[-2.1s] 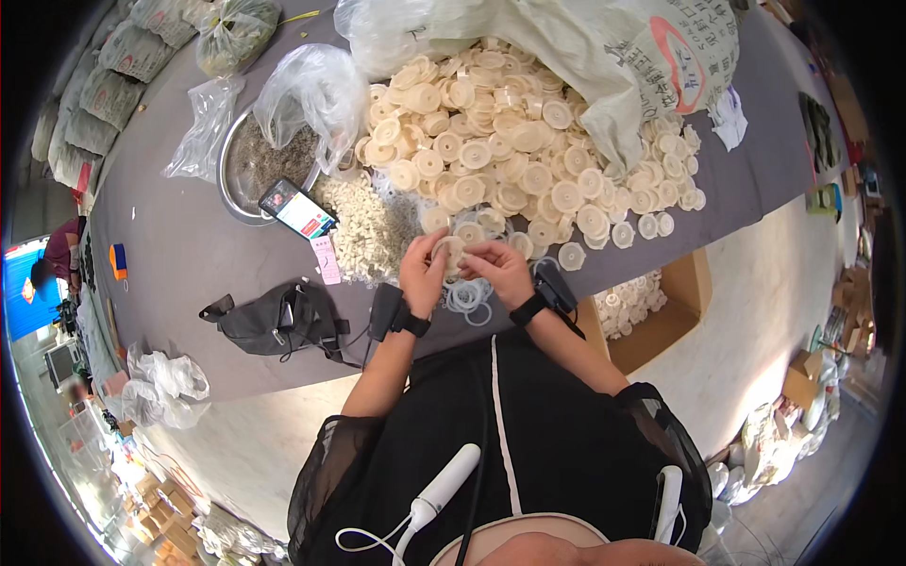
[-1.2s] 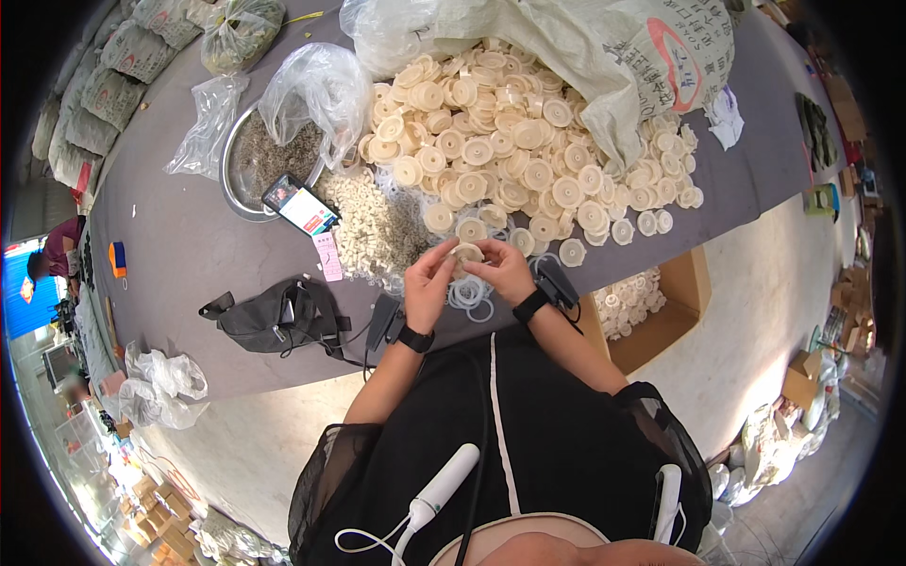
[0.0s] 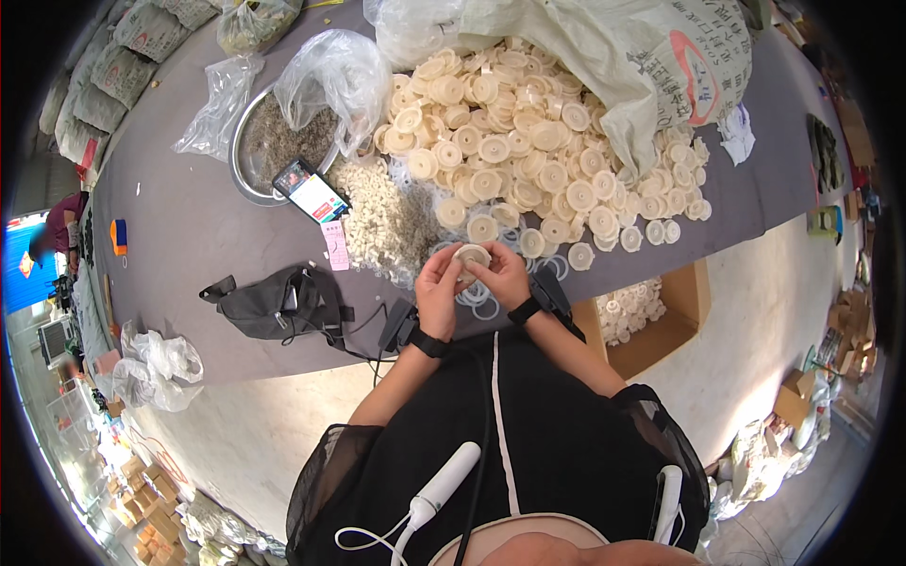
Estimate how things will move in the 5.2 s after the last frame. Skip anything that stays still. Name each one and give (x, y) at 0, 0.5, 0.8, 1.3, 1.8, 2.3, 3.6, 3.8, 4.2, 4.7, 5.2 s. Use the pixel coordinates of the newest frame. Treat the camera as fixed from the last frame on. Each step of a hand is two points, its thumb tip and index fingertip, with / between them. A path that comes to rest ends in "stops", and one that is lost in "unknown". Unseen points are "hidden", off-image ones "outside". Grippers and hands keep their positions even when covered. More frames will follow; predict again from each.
left hand: (456, 260)/(459, 247) (447, 260)/(448, 246) (454, 259)/(451, 244) (458, 263)/(453, 246) (465, 268)/(460, 250) (463, 268)/(460, 250) (452, 261)/(445, 242) (455, 265)/(449, 246) (462, 273)/(460, 252) (404, 264)/(410, 260) (379, 276)/(375, 273)
right hand: (469, 267)/(472, 250) (471, 272)/(471, 258) (468, 275)/(470, 265) (474, 270)/(476, 248) (474, 267)/(472, 249) (471, 267)/(471, 250) (471, 271)/(469, 260) (471, 274)/(473, 260) (472, 274)/(475, 255) (486, 258)/(481, 251) (484, 256)/(479, 250)

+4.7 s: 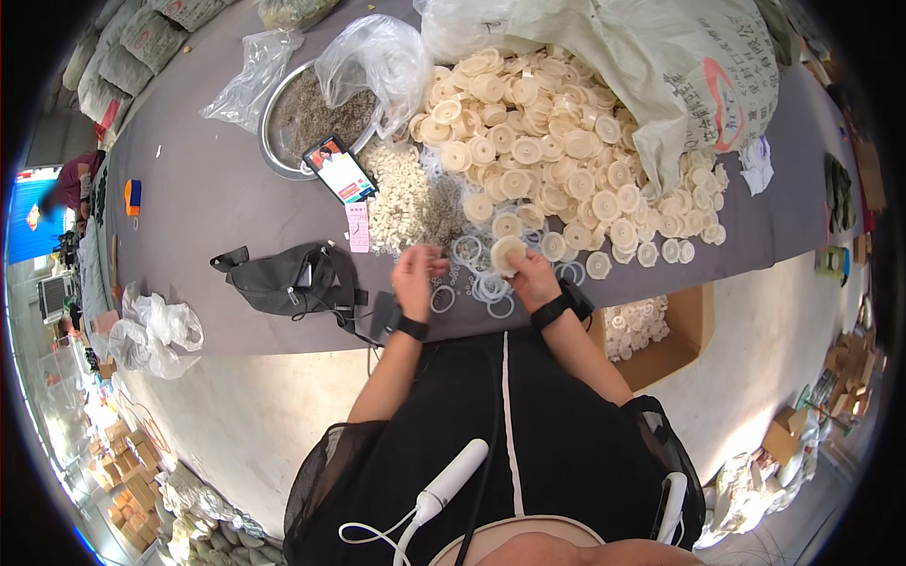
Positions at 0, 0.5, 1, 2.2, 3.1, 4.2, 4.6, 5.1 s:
cream round plastic lid: (507, 255) (503, 255) (480, 278) (482, 305) (489, 301) (495, 300) (497, 302) (489, 277)
left hand: (425, 254)/(431, 250) (395, 265)/(392, 261) (407, 259)/(404, 259) (466, 292)/(473, 285) (486, 314)/(486, 287) (489, 306)/(474, 294) (489, 308)/(482, 294) (486, 281)/(471, 261)
right hand: (508, 255)/(503, 249) (506, 252)/(502, 247) (485, 279)/(490, 267) (496, 305)/(490, 293) (501, 303)/(502, 294) (511, 303)/(510, 291) (506, 303)/(509, 290) (497, 289)/(503, 275)

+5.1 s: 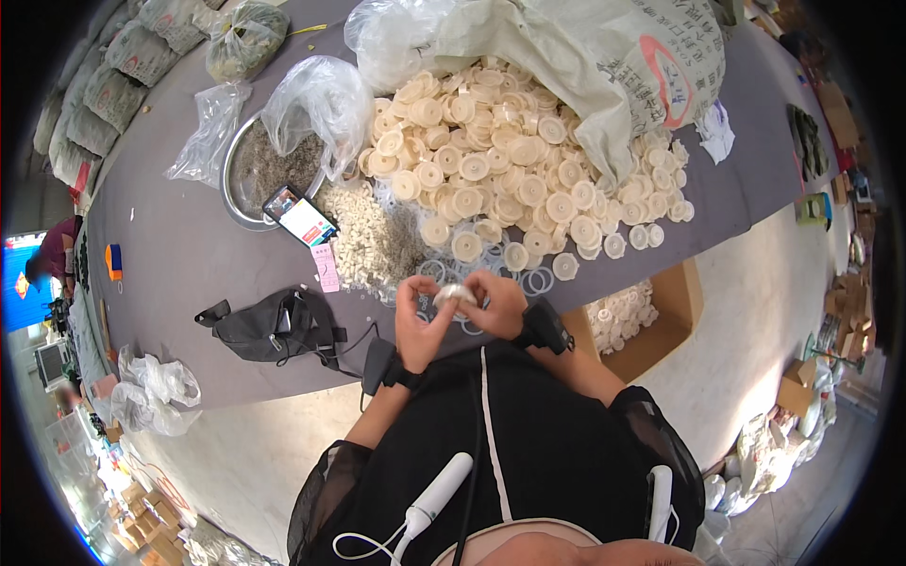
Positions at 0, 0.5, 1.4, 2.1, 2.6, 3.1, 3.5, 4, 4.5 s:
left hand: (451, 301)/(434, 285) (370, 297)/(367, 295) (441, 308)/(437, 296) (387, 286)/(382, 287) (376, 286)/(372, 281) (416, 282)/(409, 275) (453, 292)/(450, 287) (441, 277)/(441, 275) (449, 281)/(450, 274)
right hand: (465, 308)/(467, 293) (513, 236)/(495, 238) (468, 313)/(469, 307) (476, 307)/(479, 304) (468, 302)/(470, 301) (466, 282)/(459, 278) (461, 274)/(453, 274) (457, 274)/(453, 270) (464, 271)/(462, 259)

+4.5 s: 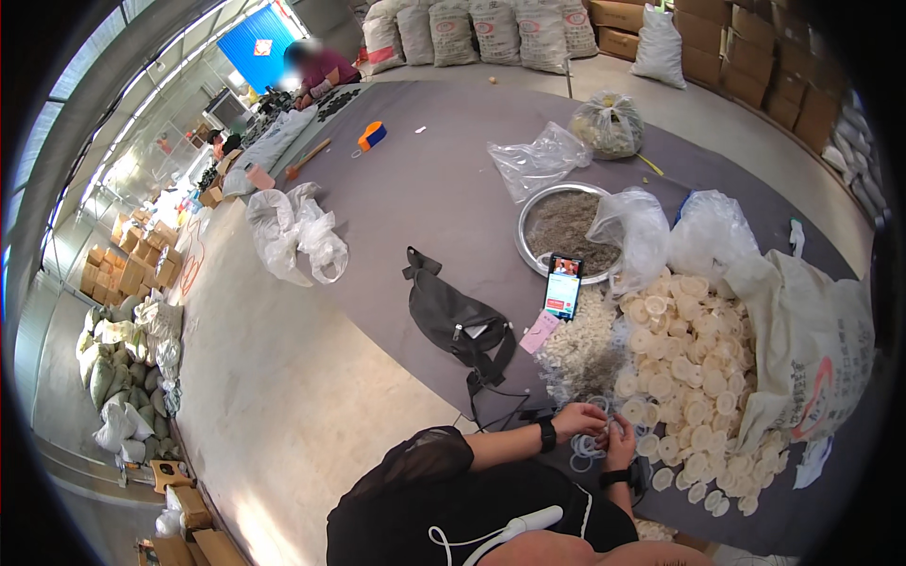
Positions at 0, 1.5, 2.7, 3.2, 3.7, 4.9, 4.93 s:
cream round plastic lid: hidden hidden (649, 378) (641, 399) (638, 409) (634, 420) (633, 420)
cream round plastic lid: hidden hidden (649, 378) (641, 399) (638, 409) (634, 420) (633, 420)
small white plastic pin: hidden (668, 425) (656, 409) (641, 414) (638, 414) hidden hidden
left hand: (602, 421)/(605, 418) (648, 353)/(665, 330) (646, 371)/(654, 358) (639, 388)/(652, 390) (637, 399)/(650, 398) (637, 405)/(650, 410) (636, 404)/(648, 409)
right hand: (613, 424)/(617, 416) (672, 432)/(670, 418) (657, 415)/(659, 402) (643, 420)/(645, 406) (639, 421)/(640, 413) stops

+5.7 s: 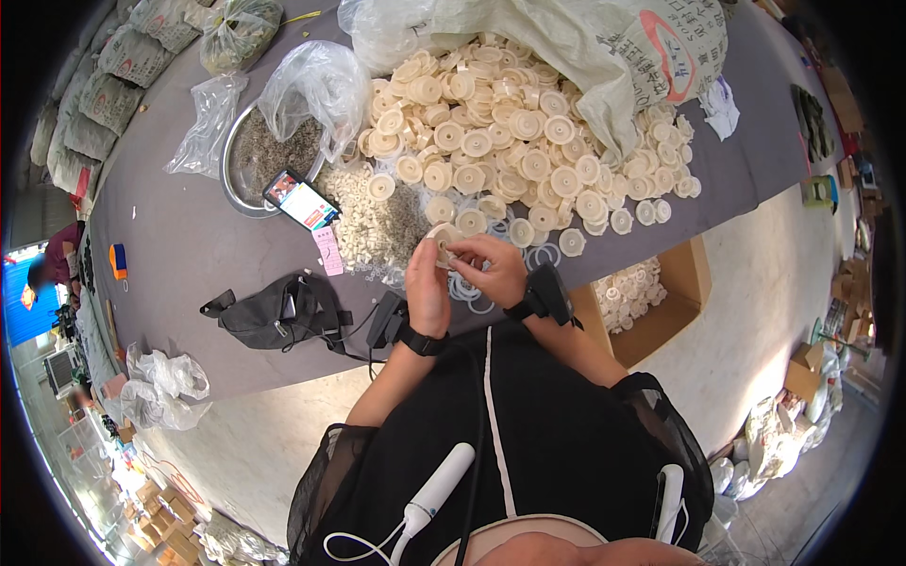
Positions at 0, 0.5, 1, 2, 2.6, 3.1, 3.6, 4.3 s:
cream round plastic lid: (444, 245) (449, 247) (453, 251) (459, 260) (453, 264) (476, 249) (448, 288) (451, 286)
cream round plastic lid: (444, 245) (449, 247) (453, 251) (459, 260) (453, 264) (476, 249) (448, 288) (451, 286)
left hand: (427, 244)/(441, 229) (435, 245)/(449, 229) (435, 247)/(454, 229) (445, 253)/(465, 239) (431, 261)/(451, 250) (369, 277)/(368, 274) (416, 266)/(414, 262) (436, 276)/(438, 270)
right hand: (456, 264)/(452, 249) (458, 262)/(458, 251) (462, 254)/(465, 239) (464, 262)/(456, 252) (451, 268)/(450, 261) (481, 246)/(470, 242) (455, 290)/(458, 278) (458, 296)/(461, 281)

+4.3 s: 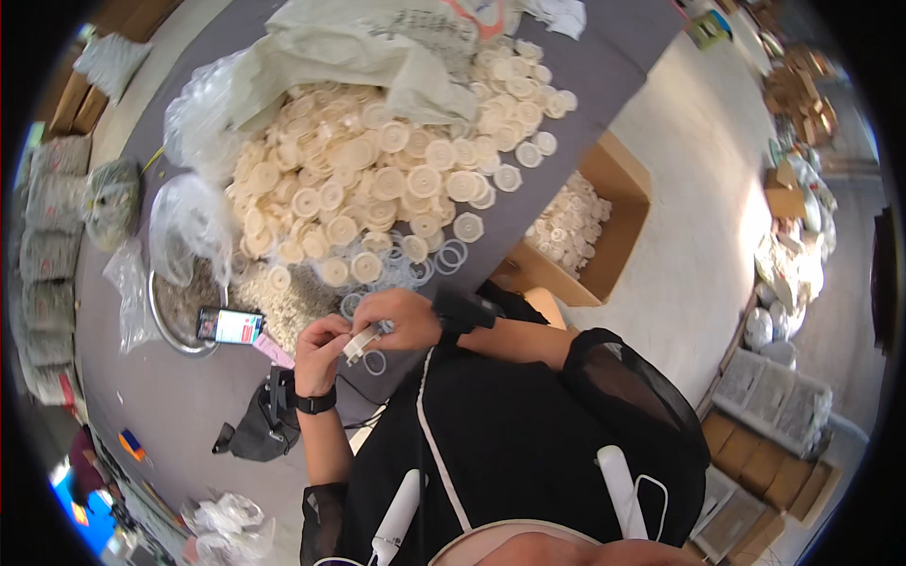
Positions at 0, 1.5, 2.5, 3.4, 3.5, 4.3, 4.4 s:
cream round plastic lid: (362, 341) (366, 360) hidden hidden hidden hidden hidden
cream round plastic lid: (362, 341) (366, 360) hidden hidden hidden hidden hidden
small white plastic pin: hidden hidden hidden (344, 349) (344, 349) (374, 341) (379, 336)
left hand: (348, 338)/(347, 332) (369, 374)/(353, 352) (341, 345)/(333, 343) (346, 354)/(338, 351) (346, 354)/(339, 351) (375, 345)/(370, 341) (380, 340)/(374, 335)
right hand: (371, 347)/(366, 334) (384, 349)/(367, 348) (396, 223)/(386, 231) (386, 320)/(383, 323) (386, 320)/(383, 323) (377, 335)/(372, 334) (381, 331)/(376, 331)

